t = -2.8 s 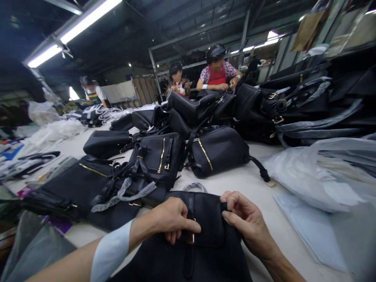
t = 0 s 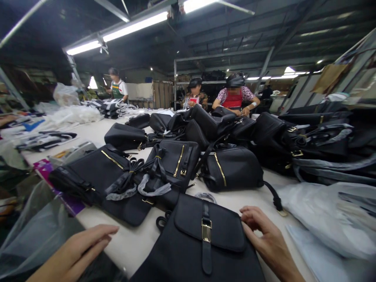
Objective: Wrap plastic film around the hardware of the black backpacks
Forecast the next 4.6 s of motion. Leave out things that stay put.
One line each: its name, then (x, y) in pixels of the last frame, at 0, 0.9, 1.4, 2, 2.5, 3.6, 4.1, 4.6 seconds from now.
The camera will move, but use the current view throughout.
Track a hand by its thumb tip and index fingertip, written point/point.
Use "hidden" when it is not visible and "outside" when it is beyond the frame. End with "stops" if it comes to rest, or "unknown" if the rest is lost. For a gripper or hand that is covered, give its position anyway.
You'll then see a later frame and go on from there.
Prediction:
black backpack with gold buckle: (200, 251) (198, 235) (208, 232) (216, 234) (214, 239) (204, 236) (204, 232) (205, 226)
left hand: (115, 243)/(126, 234) (175, 245)/(178, 252) (199, 231)/(206, 228) (207, 235)/(213, 240) (201, 229)/(207, 237) unknown
right hand: (243, 221)/(244, 225) (221, 208)/(225, 219) (235, 198)/(236, 211) (235, 196)/(235, 208) (235, 196)/(235, 209) (236, 197)/(233, 207) (235, 200)/(234, 207) (239, 200)/(238, 204)

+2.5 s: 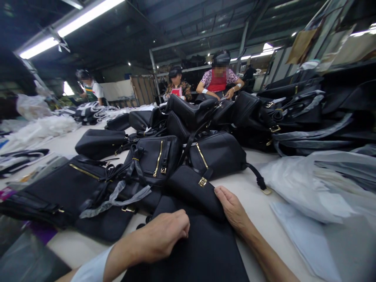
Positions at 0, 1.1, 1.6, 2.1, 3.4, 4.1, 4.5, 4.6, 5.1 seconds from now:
black backpack with gold buckle: (194, 239) (186, 237) (186, 232) (184, 227) (179, 184) (184, 182) stops
right hand: (214, 188)/(216, 200) (215, 188)/(215, 198) (215, 191)/(216, 198) (217, 192)/(217, 196) (236, 179)/(228, 192) (226, 183)/(222, 196) (220, 186)/(223, 197) (222, 186)/(223, 198) (227, 184)/(220, 192)

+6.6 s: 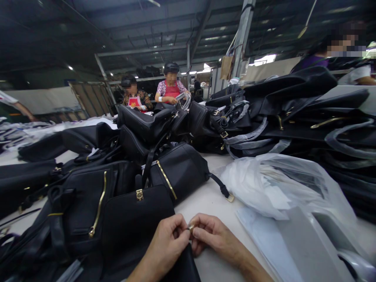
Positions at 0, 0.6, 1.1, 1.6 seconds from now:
left hand: (189, 233)/(186, 240) (186, 226)/(188, 237) (189, 221)/(185, 235) (202, 249)/(204, 261)
right hand: (191, 230)/(190, 233) (190, 227)/(195, 231) (191, 231)/(190, 226) (200, 206)/(197, 218)

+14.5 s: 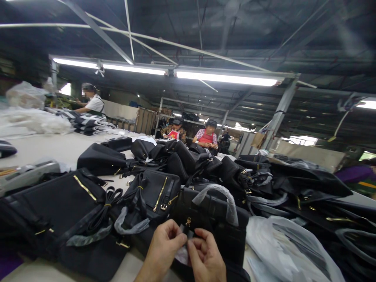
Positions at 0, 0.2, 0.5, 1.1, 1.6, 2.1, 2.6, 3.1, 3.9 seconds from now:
small piece of clear plastic film: (183, 249) (184, 248) (185, 243) (185, 238) (184, 238) (184, 238) (180, 240) (183, 237) (183, 252)
left hand: (187, 237)/(178, 239) (187, 235)/(178, 232) (188, 231)/(181, 226) (186, 231)/(181, 222) (187, 230)/(183, 225) (185, 233)/(181, 229) (183, 238)/(177, 232) (189, 234)/(181, 240) (189, 240)/(183, 250)
right hand: (189, 237)/(194, 233) (190, 234)/(195, 231) (190, 229)/(194, 226) (194, 228)/(195, 228) (191, 225)/(193, 227) (189, 223)/(195, 225) (189, 230)/(184, 236) (189, 228)/(184, 234) (190, 228)/(187, 237)

